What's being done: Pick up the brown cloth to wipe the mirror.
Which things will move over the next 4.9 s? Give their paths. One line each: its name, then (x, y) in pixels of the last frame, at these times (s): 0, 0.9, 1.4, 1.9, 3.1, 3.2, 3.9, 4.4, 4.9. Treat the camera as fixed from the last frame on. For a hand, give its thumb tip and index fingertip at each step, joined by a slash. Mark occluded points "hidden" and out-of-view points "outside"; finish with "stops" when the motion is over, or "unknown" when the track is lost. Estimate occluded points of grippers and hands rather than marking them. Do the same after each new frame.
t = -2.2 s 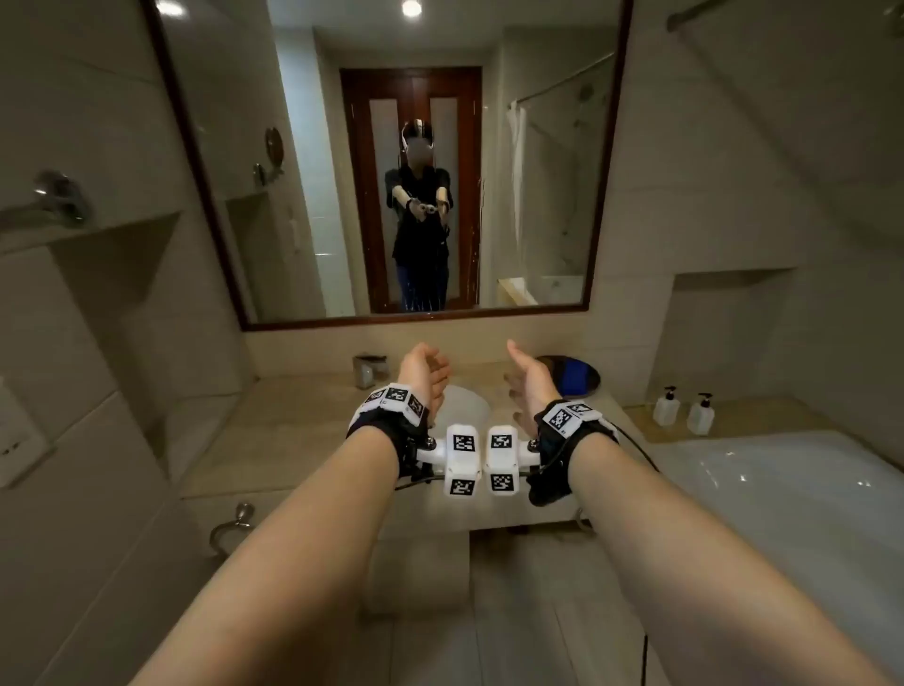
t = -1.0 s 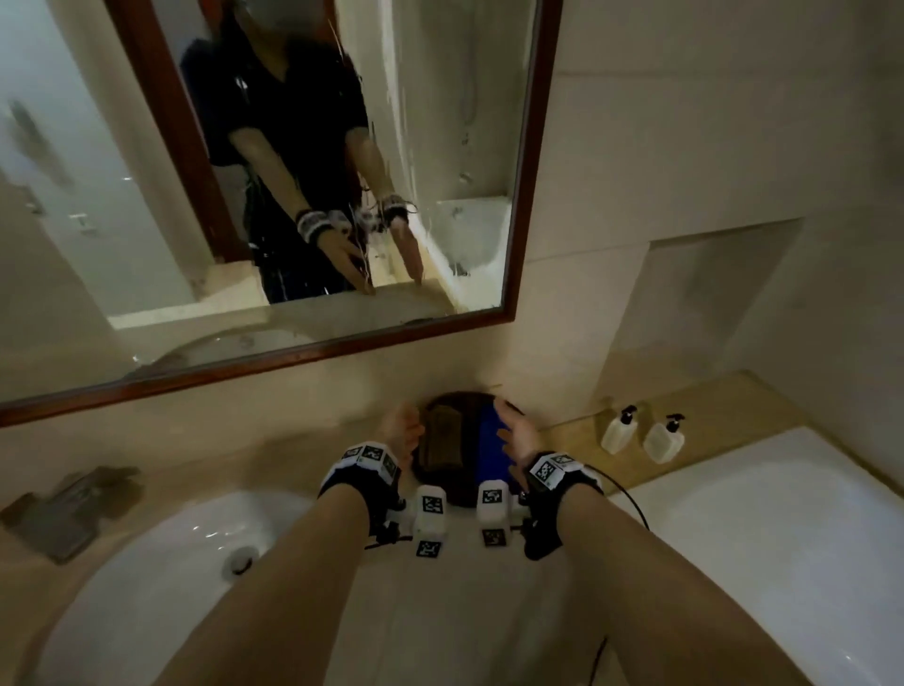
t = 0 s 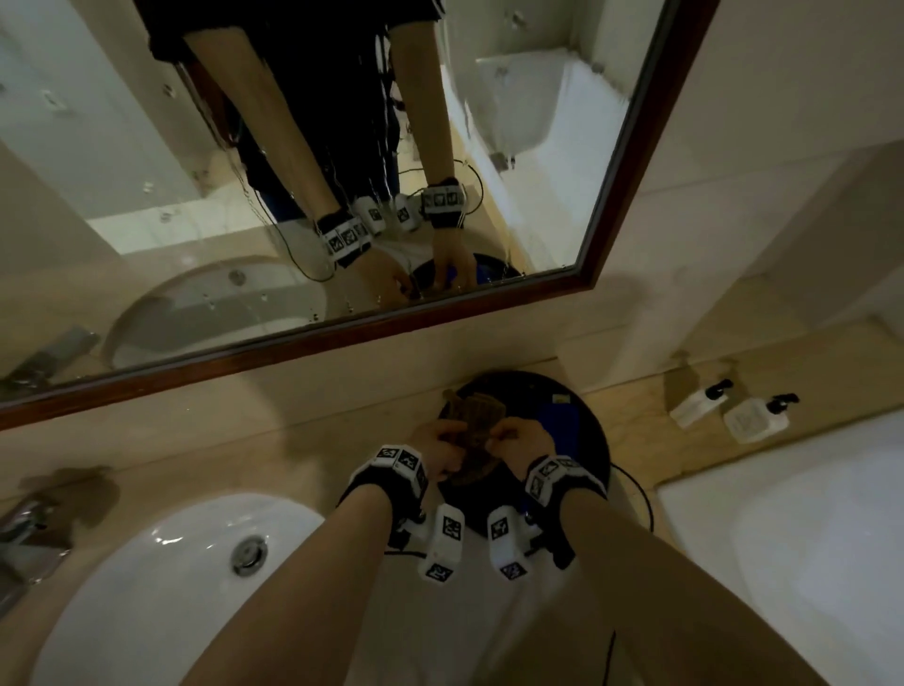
brown striped cloth: (475, 427) (464, 404) (464, 312) outside hidden hidden hidden hidden hidden
left hand: (458, 464)/(469, 436) (414, 365)/(428, 362) (372, 255)/(379, 261) outside unknown
right hand: (487, 442)/(488, 443) (495, 344)/(505, 362) (544, 231)/(559, 242) outside unknown

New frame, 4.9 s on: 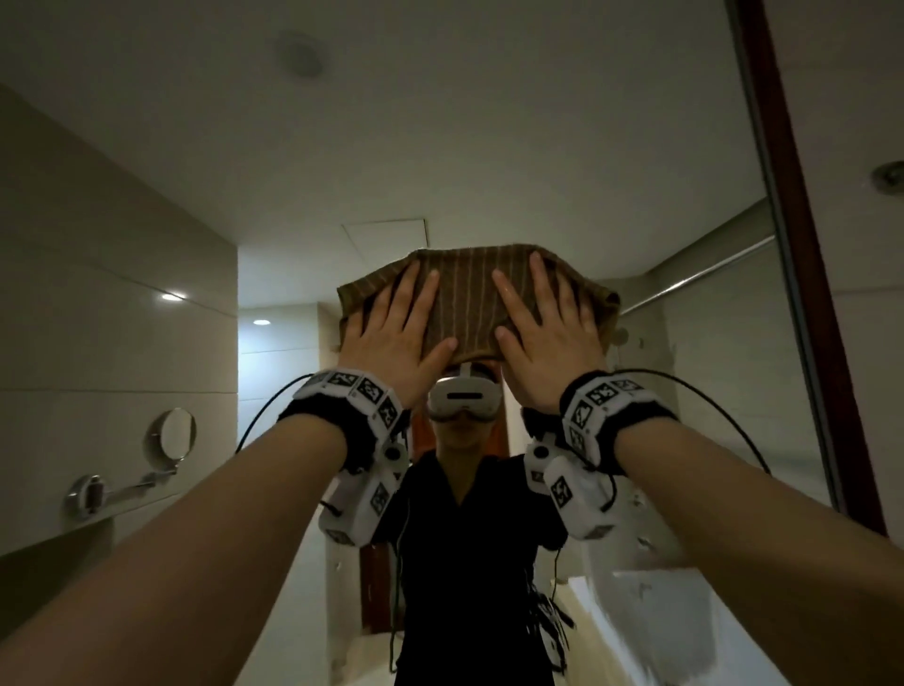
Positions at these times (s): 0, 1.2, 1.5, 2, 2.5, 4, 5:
brown striped cloth: (475, 304) (446, 273) (611, 256) (683, 267) (665, 419) (404, 269) (299, 510)
left hand: (451, 336)/(431, 270) (431, 304)/(403, 241) (594, 281)/(577, 217) (667, 295)/(650, 232) (639, 455)/(624, 387) (374, 300)/(362, 237) (261, 549)/(247, 486)
right hand: (501, 327)/(503, 268) (476, 296)/(475, 239) (639, 286)/(648, 231) (711, 300)/(721, 247) (695, 456)/(701, 396) (434, 291)/(435, 237) (322, 547)/(330, 471)

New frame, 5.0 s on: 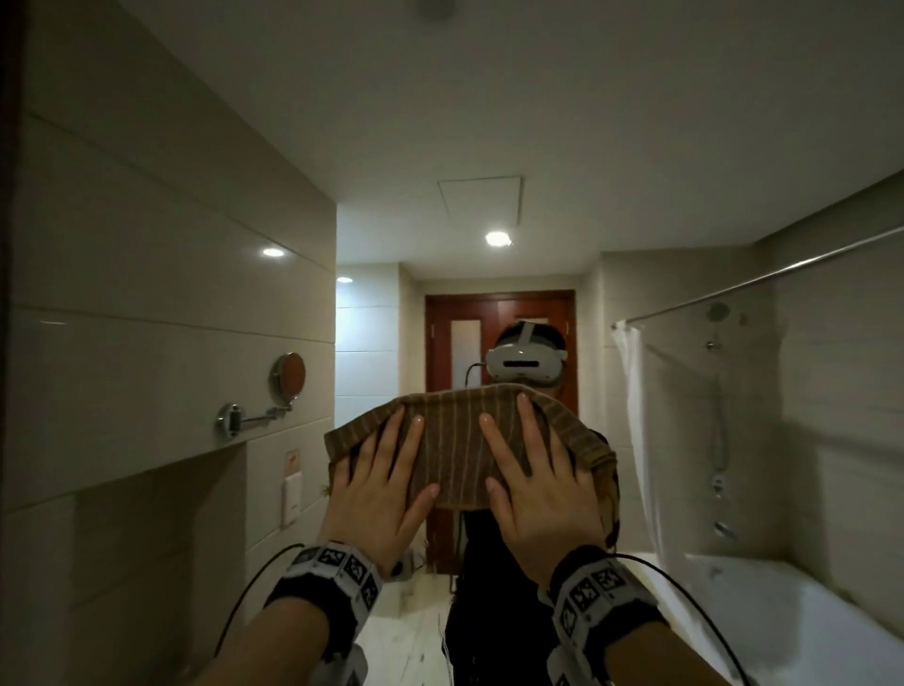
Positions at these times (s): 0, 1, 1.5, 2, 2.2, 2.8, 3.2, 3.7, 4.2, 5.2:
brown striped cloth: (463, 448) (404, 212) (301, 355) (268, 370) (270, 282) (263, 255) (234, 285) (183, 375) (159, 397) (106, 240)
left hand: (432, 479)/(411, 422) (385, 246)/(366, 185) (276, 388)/(262, 327) (247, 399)/(230, 333) (254, 318)/(231, 255) (251, 291)/(226, 233) (210, 323)/(197, 263) (161, 411)/(146, 352) (139, 424)/(116, 363) (100, 260)/(67, 207)
right hand: (487, 484)/(496, 415) (429, 235)/(431, 179) (328, 383)/(329, 323) (296, 394)/(297, 335) (297, 304)/(293, 248) (283, 274)/(280, 217) (259, 304)/(257, 247) (212, 403)/(209, 346) (186, 425)/(190, 370) (111, 268)/(109, 217)

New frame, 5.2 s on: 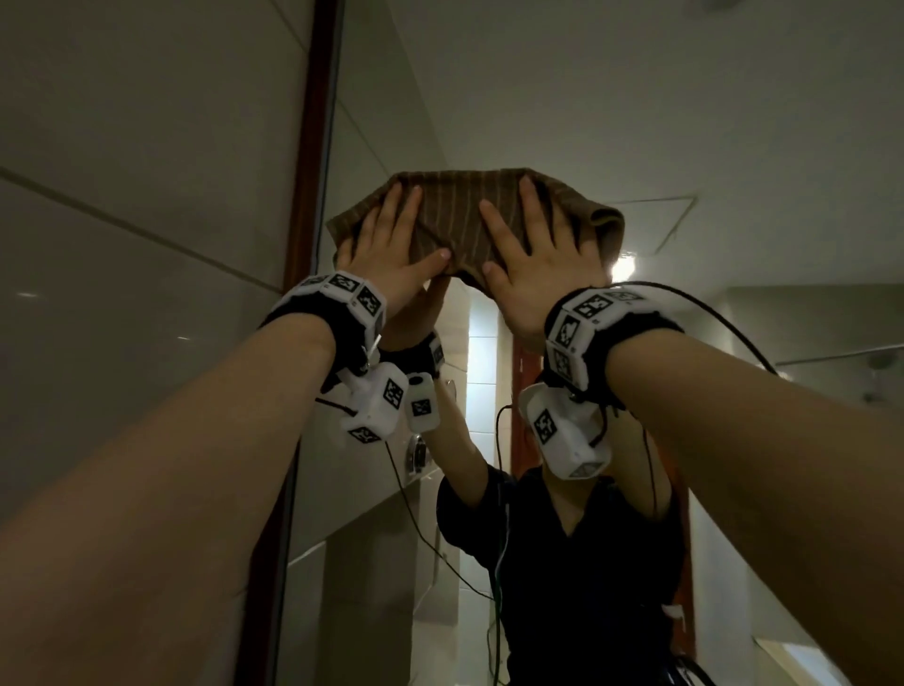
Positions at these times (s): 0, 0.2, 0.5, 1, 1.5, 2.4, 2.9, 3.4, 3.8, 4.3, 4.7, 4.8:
brown striped cloth: (466, 226) (435, 228) (421, 244) (413, 409) (431, 584) (608, 466) (678, 581) outside (855, 615) outside outside outside
left hand: (442, 253)/(414, 188) (416, 251)/(383, 191) (404, 275)/(367, 221) (392, 452)/(360, 383) (414, 627)/(377, 543) (573, 507)/(541, 419) (646, 641)/(599, 540) outside (839, 666)/(782, 553) outside/(869, 589) outside outside
right hand: (485, 259)/(491, 195) (455, 261)/(457, 200) (436, 274)/(440, 214) (446, 451)/(441, 379) (465, 647)/(460, 560) (657, 515)/(651, 436) (731, 637)/(722, 543) outside outside/(874, 599) outside outside outside

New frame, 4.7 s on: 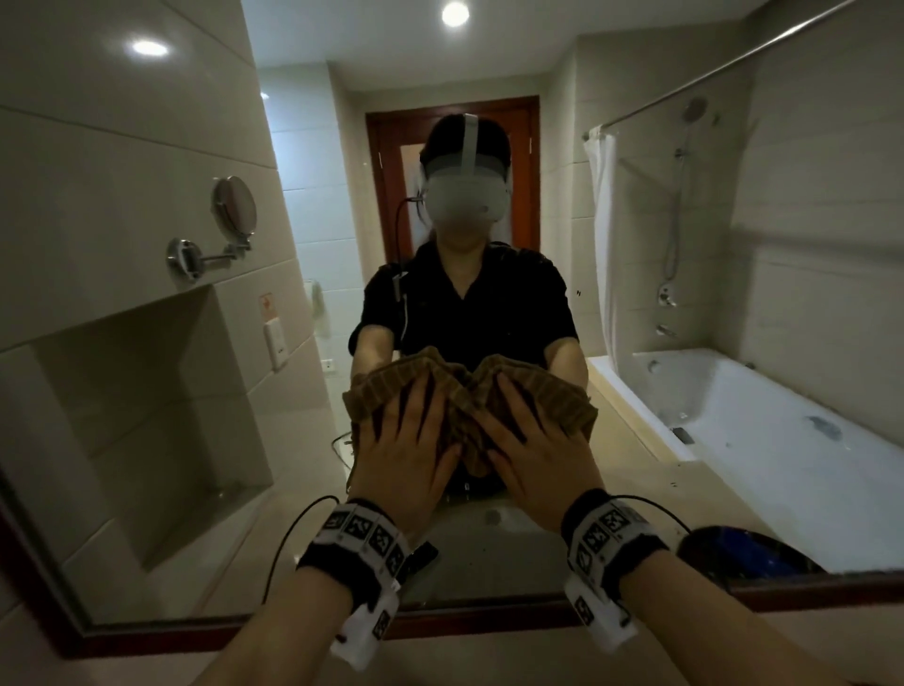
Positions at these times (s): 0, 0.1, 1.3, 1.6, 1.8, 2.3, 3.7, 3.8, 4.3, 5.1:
brown striped cloth: (468, 410) (472, 407) (553, 401) (553, 404) (568, 425) (730, 270) outside outside outside outside
left hand: (455, 442)/(437, 383) (458, 440)/(439, 381) (534, 441)/(517, 381) (535, 438)/(514, 383) (557, 450)/(526, 406) (712, 331)/(697, 256) outside outside outside outside
right hand: (493, 448)/(476, 397) (496, 444)/(476, 394) (579, 428)/(570, 380) (580, 435)/(573, 380) (597, 459)/(594, 405) (750, 300)/(749, 240) outside outside outside outside

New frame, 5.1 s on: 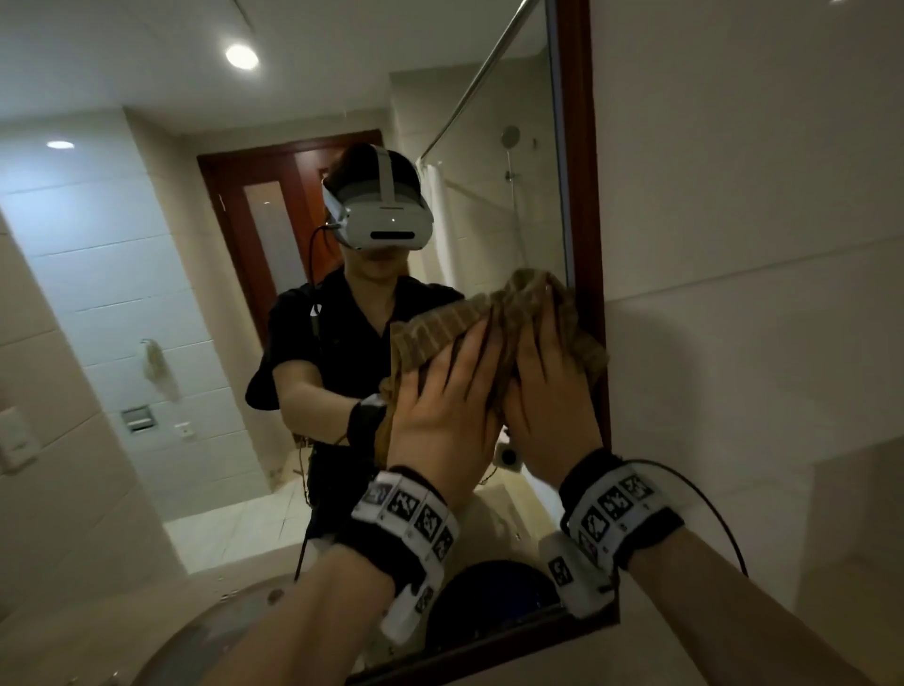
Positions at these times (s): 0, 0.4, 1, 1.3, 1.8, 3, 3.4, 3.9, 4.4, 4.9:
brown striped cloth: (497, 339) (505, 545) (430, 432) (423, 481) (511, 613) (345, 679) (224, 477) outside outside outside
left hand: (497, 397)/(490, 328) (484, 600)/(491, 538) (404, 488)/(393, 421) (396, 532)/(382, 466) outside/(499, 622) outside/(318, 673) (190, 535)/(160, 471) outside outside outside
right hand: (503, 372)/(511, 316) (532, 574)/(533, 518) (468, 453)/(455, 392) (466, 514)/(463, 457) (547, 655)/(548, 589) outside/(364, 668) (269, 508)/(261, 448) outside outside outside

